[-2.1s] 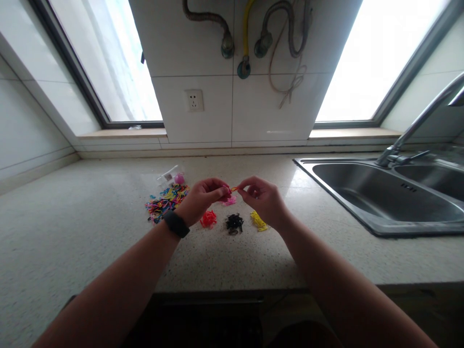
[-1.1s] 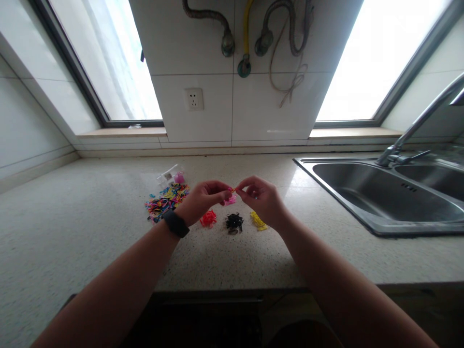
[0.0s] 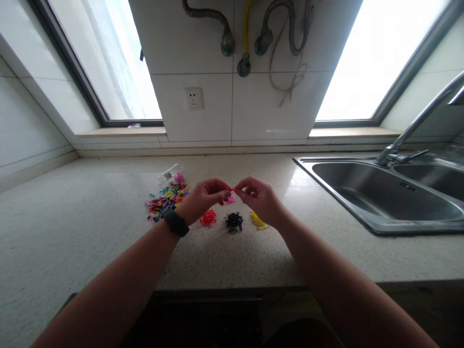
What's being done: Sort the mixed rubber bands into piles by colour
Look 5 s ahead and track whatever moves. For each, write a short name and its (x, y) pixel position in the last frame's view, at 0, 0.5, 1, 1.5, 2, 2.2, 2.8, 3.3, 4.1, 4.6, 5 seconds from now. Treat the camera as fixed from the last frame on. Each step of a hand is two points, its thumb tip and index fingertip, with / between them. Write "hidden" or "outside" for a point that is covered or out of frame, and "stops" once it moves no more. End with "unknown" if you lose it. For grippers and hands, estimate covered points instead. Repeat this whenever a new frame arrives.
red rubber band: (231, 189) (230, 192) (226, 186) (223, 184) (228, 187) (228, 188) (229, 189) (226, 184) (223, 183) stops
pale pink rubber band: hidden hidden hidden hidden hidden hidden (232, 192) (239, 185) (241, 184) (240, 183) (242, 186)
left hand: (231, 194)/(231, 193) (233, 196)/(230, 195) (228, 190)/(226, 189) (224, 187)/(222, 185) (228, 191)/(227, 189) (229, 192)/(228, 192) (230, 191)/(228, 191) (222, 185)/(222, 183) (220, 183)/(218, 182) stops
right hand: (236, 193)/(236, 191) (234, 193)/(236, 193) (240, 187)/(242, 186) (242, 185)/(248, 185) (237, 190)/(243, 190) (235, 192)/(240, 191) (233, 193)/(236, 193) (240, 187)/(241, 184) (244, 187)/(245, 185) stops

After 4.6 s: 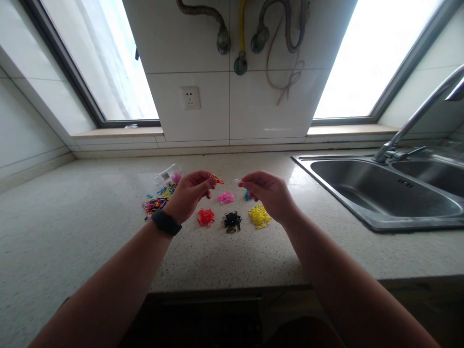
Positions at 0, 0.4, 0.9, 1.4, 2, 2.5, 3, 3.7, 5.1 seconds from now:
red rubber band: (220, 181) (220, 181) (221, 182) (225, 187) (225, 189) (223, 189) (223, 190) (219, 191) (215, 190)
pale pink rubber band: (237, 182) (240, 185) (237, 186) (233, 194) hidden hidden hidden hidden hidden
yellow rubber band: (215, 177) (215, 177) (216, 178) (222, 184) (226, 186) (224, 187) (234, 184) (253, 184) (255, 184)
left hand: (216, 181)/(215, 181) (217, 181)/(215, 181) (217, 182)/(216, 181) (222, 186)/(222, 186) (226, 189)/(225, 190) (227, 192)/(225, 191) (225, 192)/(225, 189) (220, 192)/(219, 190) (216, 192)/(215, 190)
right hand: (242, 184)/(243, 182) (243, 184)/(242, 182) (238, 184)/(236, 184) (235, 192)/(235, 194) (231, 186)/(231, 190) (229, 190)/(229, 192) (237, 185)/(238, 186) (252, 185)/(257, 184) (256, 188)/(256, 191)

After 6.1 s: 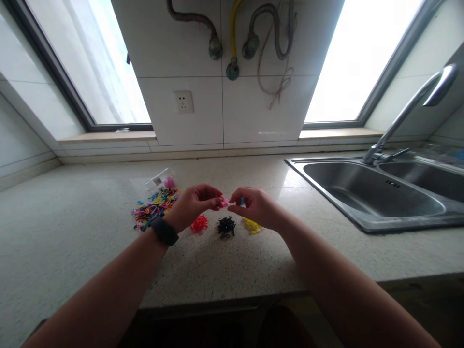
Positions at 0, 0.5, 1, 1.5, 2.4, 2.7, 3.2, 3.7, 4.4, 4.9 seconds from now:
red rubber band: (221, 202) (222, 191) (220, 188) (210, 182) (210, 185) (211, 187) (200, 189) (198, 197) (194, 196) (196, 218)
pink rubber band: (224, 203) (218, 191) (221, 190) (232, 184) (240, 183) (242, 181) (242, 182) (241, 183) (242, 182) (239, 188)
left hand: (223, 201)/(223, 196) (221, 192)/(221, 181) (219, 189)/(217, 180) (208, 184)/(207, 178) (207, 187)/(207, 183) (208, 188)/(206, 185) (197, 190)/(196, 187) (197, 197)/(196, 194) (193, 196)/(194, 195) (191, 218)/(194, 218)
right hand: (228, 210)/(231, 205) (219, 198)/(222, 199) (221, 194)/(224, 196) (233, 188)/(236, 192) (241, 187)/(244, 191) (242, 187)/(245, 191) (242, 187)/(244, 191) stops

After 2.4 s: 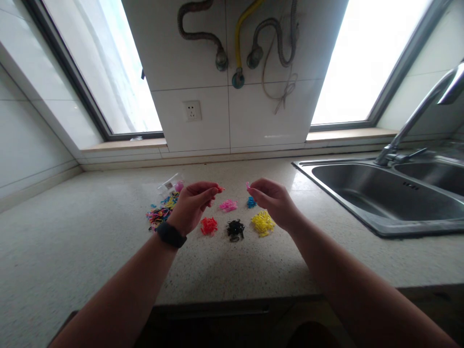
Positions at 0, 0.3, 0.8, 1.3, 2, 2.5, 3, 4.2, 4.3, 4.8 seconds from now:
red rubber band: (219, 189) (219, 191) (209, 193) (208, 200) (203, 199) (205, 221) hidden hidden hidden hidden
pink rubber band: (248, 187) (249, 185) (249, 186) (249, 187) (249, 185) (247, 191) (243, 193) (233, 202) hidden hidden
left hand: (217, 191)/(216, 187) (217, 191)/(215, 189) (207, 194)/(205, 191) (207, 201)/(206, 198) (203, 200)/(204, 199) (201, 221)/(204, 221) (204, 212)/(204, 213) (203, 207)/(201, 210) stops
right hand: (248, 191)/(252, 194) (249, 190)/(252, 194) (249, 191)/(252, 194) (248, 192)/(250, 196) (249, 192)/(252, 195) (248, 194)/(251, 197) (246, 197)/(247, 198) (235, 200)/(236, 200) (236, 200)/(236, 201) (245, 190)/(244, 191)

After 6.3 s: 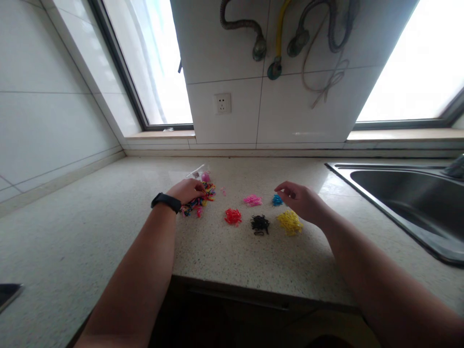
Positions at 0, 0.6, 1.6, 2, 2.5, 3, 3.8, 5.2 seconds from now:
small bunch of mixed rubber bands: (205, 190) (211, 181) (253, 193) (252, 193) (251, 191) (238, 183) (212, 194) (214, 197)
black rubber band: hidden hidden (257, 191) (256, 191) (258, 190) (266, 189) (276, 186) (286, 181)
yellow rubber band: hidden hidden (249, 188) (249, 188) (248, 186) (234, 177) (211, 188) (217, 181)
left hand: (205, 194)/(205, 195) (213, 180)/(213, 179) (252, 190)/(251, 190) (252, 191)/(251, 189) (250, 189)/(248, 187) (235, 179)/(233, 177) (212, 189)/(212, 189) (220, 182)/(219, 181)
right hand: (279, 193)/(276, 193) (277, 194)/(273, 194) (260, 192)/(256, 186) (260, 192)/(258, 190) (263, 190)/(262, 188) (268, 189)/(267, 187) (279, 185)/(278, 184) (291, 182)/(291, 180)

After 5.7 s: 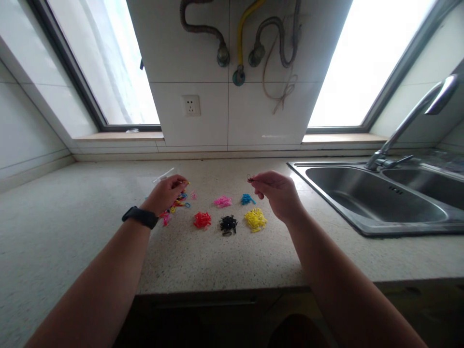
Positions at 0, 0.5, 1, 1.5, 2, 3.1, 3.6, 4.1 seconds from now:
black rubber band: (250, 178) (231, 207) (232, 220) hidden hidden hidden hidden hidden
yellow rubber band: (186, 183) (189, 184) (197, 184) (203, 180) (202, 182) (219, 200) (248, 199) (254, 212)
left hand: (189, 184)/(189, 185) (190, 186)/(190, 187) (199, 187)/(198, 187) (206, 182)/(206, 183) (202, 183)/(203, 184) (220, 201)/(218, 199) (249, 202)/(251, 201) (252, 211)/(255, 212)
right hand: (252, 184)/(253, 181) (237, 209)/(235, 208) (235, 220)/(232, 221) (231, 218)/(230, 219) (235, 209)/(236, 211) (245, 192)/(244, 194) (255, 180)/(254, 183) (257, 177)/(257, 180)

